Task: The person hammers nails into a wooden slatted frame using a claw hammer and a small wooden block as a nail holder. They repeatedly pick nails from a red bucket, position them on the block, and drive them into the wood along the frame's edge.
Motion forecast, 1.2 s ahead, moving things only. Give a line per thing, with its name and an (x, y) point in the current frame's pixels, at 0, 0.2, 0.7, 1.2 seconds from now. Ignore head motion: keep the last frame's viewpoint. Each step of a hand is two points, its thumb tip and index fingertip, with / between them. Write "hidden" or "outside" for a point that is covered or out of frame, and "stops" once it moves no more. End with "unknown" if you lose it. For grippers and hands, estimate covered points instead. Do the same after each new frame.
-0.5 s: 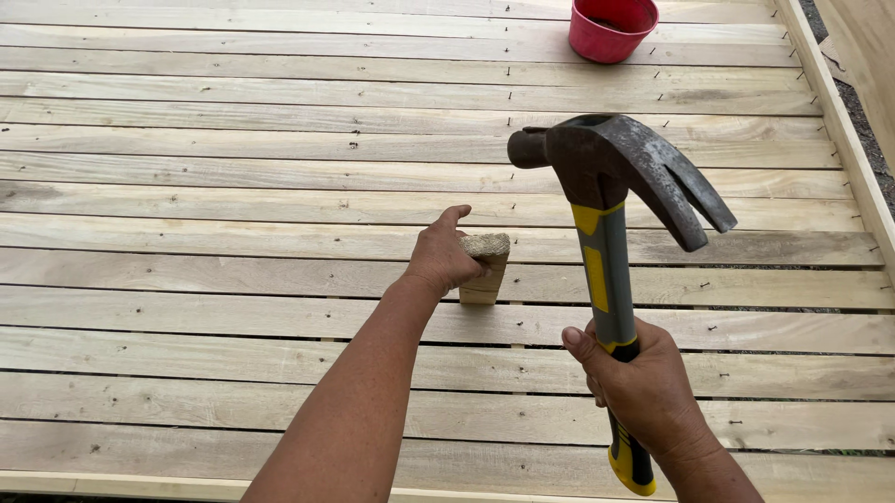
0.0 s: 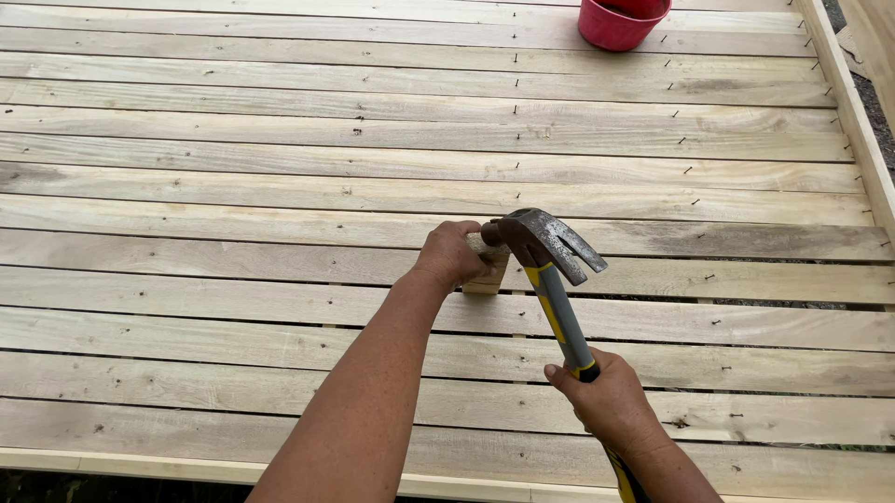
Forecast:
claw hammer with yellow and gray handle: (552, 300) (558, 298) (570, 308) (559, 309)
left hand: (492, 277)/(489, 241) (495, 280)/(487, 248) (501, 280)/(491, 246) (510, 274)/(493, 252)
right hand: (546, 370)/(571, 391) (555, 370)/(582, 390) (570, 380)/(592, 399) (556, 376)/(579, 394)

